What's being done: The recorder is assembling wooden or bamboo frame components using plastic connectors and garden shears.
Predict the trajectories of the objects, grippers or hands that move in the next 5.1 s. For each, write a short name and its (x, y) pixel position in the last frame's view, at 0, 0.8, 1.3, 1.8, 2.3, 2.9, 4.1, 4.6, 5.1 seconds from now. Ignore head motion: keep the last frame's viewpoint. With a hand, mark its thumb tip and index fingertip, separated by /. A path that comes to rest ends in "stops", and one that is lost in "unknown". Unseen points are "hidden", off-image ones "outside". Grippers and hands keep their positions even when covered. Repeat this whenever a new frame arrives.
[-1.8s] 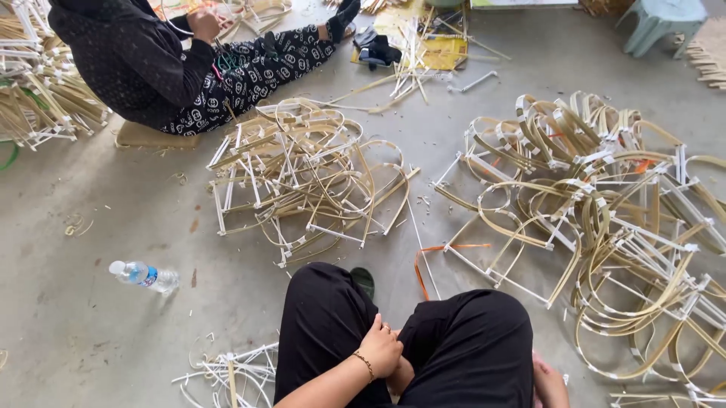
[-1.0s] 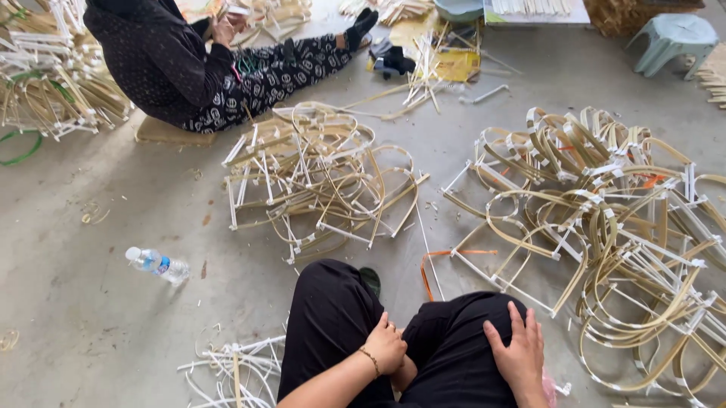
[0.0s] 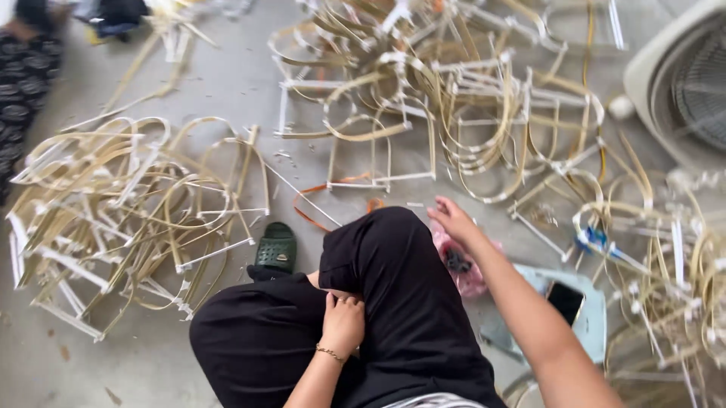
U-shaped bamboo frame with white crossbar: (474, 130) (499, 167) (511, 153) (432, 200) (446, 225) (417, 273) (343, 316) (347, 287) (356, 294)
left hand: (359, 314)/(360, 305) (360, 322)/(365, 315) (367, 308)/(370, 303) (388, 260)/(388, 237) (354, 279)/(330, 253) (332, 295)/(327, 267) (318, 276)/(325, 272) (316, 271)/(321, 268) (316, 265)/(309, 256)
right hand: (431, 210)/(437, 197) (476, 214)/(482, 209) (539, 197)/(531, 191) (518, 278)/(491, 280) (456, 294)/(442, 268) (479, 312)/(461, 308) (392, 346)/(390, 292) (400, 287)/(407, 259) (418, 287)/(420, 265)

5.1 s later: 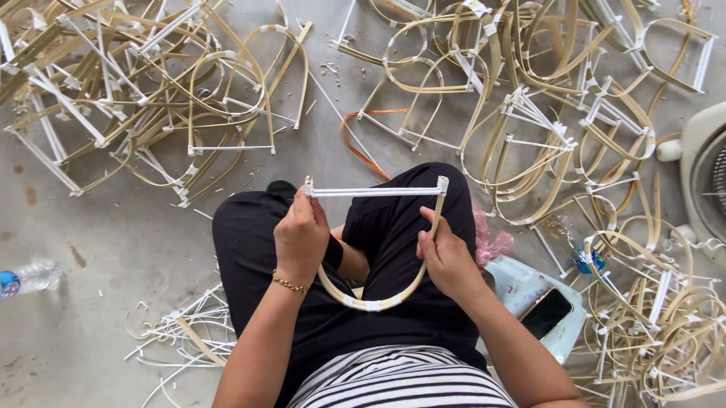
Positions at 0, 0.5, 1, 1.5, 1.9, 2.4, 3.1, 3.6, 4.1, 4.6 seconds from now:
U-shaped bamboo frame with white crossbar: (374, 240) (383, 231) (390, 237) (393, 196) (363, 201) (418, 199) (369, 236) (215, 163) (195, 57) (195, 57)
U-shaped bamboo frame with white crossbar: hidden hidden hidden hidden hidden hidden (529, 163) (529, 163) (511, 167) (513, 152)
left hand: (315, 197)/(307, 186) (329, 197)/(313, 172) (349, 238)/(346, 202) (318, 210)/(319, 177) (314, 213)/(330, 200) (338, 248)/(338, 231) (328, 245)/(336, 228) (209, 195)/(225, 186) (261, 230)/(241, 212) (299, 223)/(289, 206)
right hand: (422, 233)/(424, 210) (429, 219)/(434, 194) (426, 216)/(424, 214) (445, 202)/(436, 185) (422, 246)/(423, 214) (465, 199)/(452, 184) (450, 189)/(425, 199) (465, 185)/(463, 175) (492, 190)/(496, 192) (499, 187)/(495, 193)

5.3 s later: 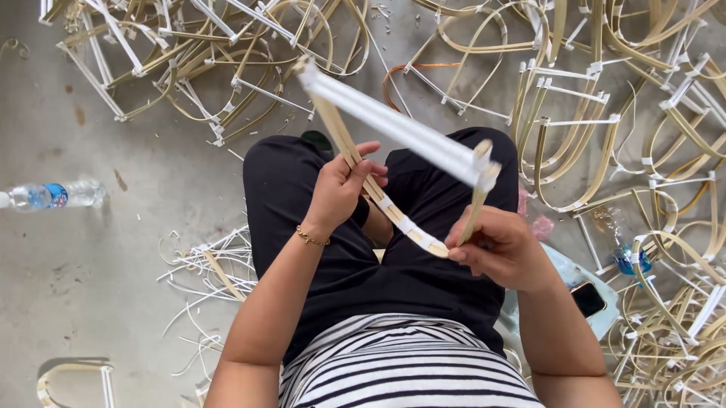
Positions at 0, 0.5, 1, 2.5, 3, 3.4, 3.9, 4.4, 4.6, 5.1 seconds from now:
U-shaped bamboo frame with white crossbar: (399, 170) (388, 204) (385, 219) (391, 228) (385, 243) (369, 260) (367, 310) (368, 323) (367, 325) (363, 309)
garden shears with red and gray handles: hidden hidden hidden (433, 223) (464, 229) (507, 230) (513, 235) (467, 248) (448, 263) (472, 244)
left hand: (367, 160)/(376, 147) (355, 183)/(363, 176) (339, 161)/(351, 158) (359, 193)/(368, 197) (364, 208)/(377, 200) (373, 207)/(386, 186) (395, 221)/(415, 210) (399, 228)/(419, 217) (399, 230)/(419, 221) (404, 222)/(420, 222)
right hand: (453, 254)/(450, 242) (446, 228)/(439, 236) (440, 249)/(440, 244) (439, 253)/(443, 253) (469, 237)/(474, 237) (529, 232)/(526, 217) (508, 265)/(499, 238) (461, 293)/(456, 271) (445, 303)/(446, 285) (467, 297)/(462, 241)

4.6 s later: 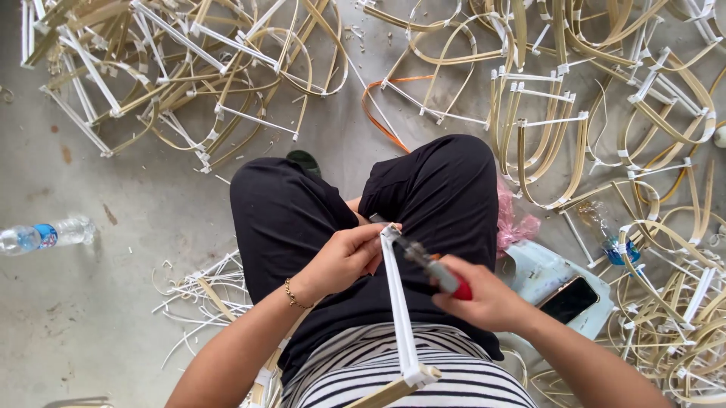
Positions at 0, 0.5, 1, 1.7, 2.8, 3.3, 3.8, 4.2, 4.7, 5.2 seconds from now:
U-shaped bamboo frame with white crossbar: (354, 338) (346, 322) (355, 323) (324, 222) hidden hidden hidden hidden hidden hidden
U-shaped bamboo frame with white crossbar: (552, 159) (552, 159) (552, 159) (552, 159) (549, 160) (544, 151) (550, 153) (583, 131) (374, 152) (471, 160)
garden shears with red and gray handles: (433, 267) (454, 248) (444, 265) (446, 266) (437, 287) stops
left hand: (383, 239)/(402, 229) (387, 232)/(403, 231) (395, 236)/(408, 238) (282, 151)/(295, 159) (280, 188)/(256, 169) (282, 189)/(259, 170) (282, 191)/(259, 172) (277, 183)/(254, 163) (352, 193)/(357, 165) (340, 198)/(342, 173)
right hand: (434, 307)/(434, 289) (454, 299)/(445, 244) (444, 306)/(434, 247) (457, 298)/(453, 251) (554, 165)/(559, 161) (502, 168)/(518, 155) (492, 174)/(498, 166) (583, 139)/(607, 112) (477, 242)/(461, 210) (475, 199)/(477, 180)

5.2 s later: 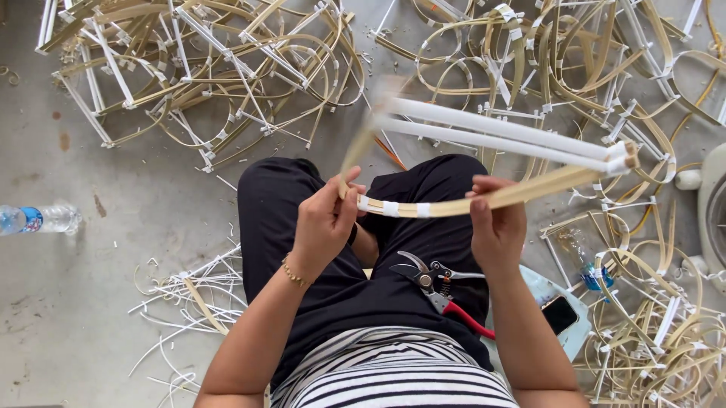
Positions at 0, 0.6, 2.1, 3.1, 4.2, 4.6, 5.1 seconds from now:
U-shaped bamboo frame with white crossbar: (476, 161) (513, 200) (305, 154) hidden hidden hidden hidden
U-shaped bamboo frame with white crossbar: (526, 157) (526, 157) (526, 157) (564, 156) (433, 188) (420, 188) (402, 207)
left hand: (354, 191)/(357, 169) (388, 231)/(391, 196) (264, 157)/(266, 153) (307, 209)/(288, 180) (370, 185)/(379, 186) (368, 204)/(382, 200) (355, 193)/(362, 185)
right hand: (476, 199)/(477, 184) (472, 196)/(466, 190) (489, 202)/(488, 183) (548, 167)/(552, 165) (485, 233)/(460, 243) (475, 241)/(455, 247) (453, 239)/(439, 248)

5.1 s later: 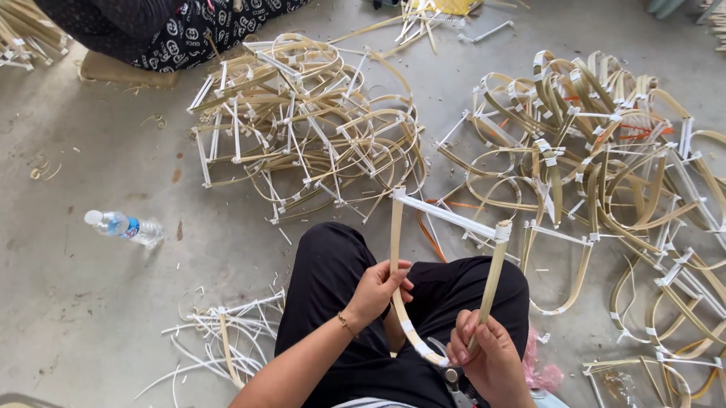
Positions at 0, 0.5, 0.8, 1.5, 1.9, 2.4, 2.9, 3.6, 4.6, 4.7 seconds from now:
U-shaped bamboo frame with white crossbar: (445, 274) (458, 276) (490, 275) (477, 266) (454, 271) (435, 283) (455, 283) (490, 302) (409, 215) (406, 214)
left hand: (404, 272)/(412, 268) (415, 282)/(421, 277) (427, 294)/(431, 285) (408, 280)/(414, 269) (394, 271)/(403, 266) (399, 257)/(407, 260) (408, 277)/(405, 272) (436, 335)/(440, 288) (407, 285)/(416, 278) (410, 287)/(421, 280)
right hand: (486, 328)/(471, 335) (505, 316)/(475, 333) (533, 324)/(493, 338) (534, 320)/(527, 292) (473, 336)/(477, 305) (438, 351)/(441, 320) (485, 314)/(485, 298) (491, 310)/(481, 305) (503, 372)/(514, 372) (503, 375)/(517, 376)

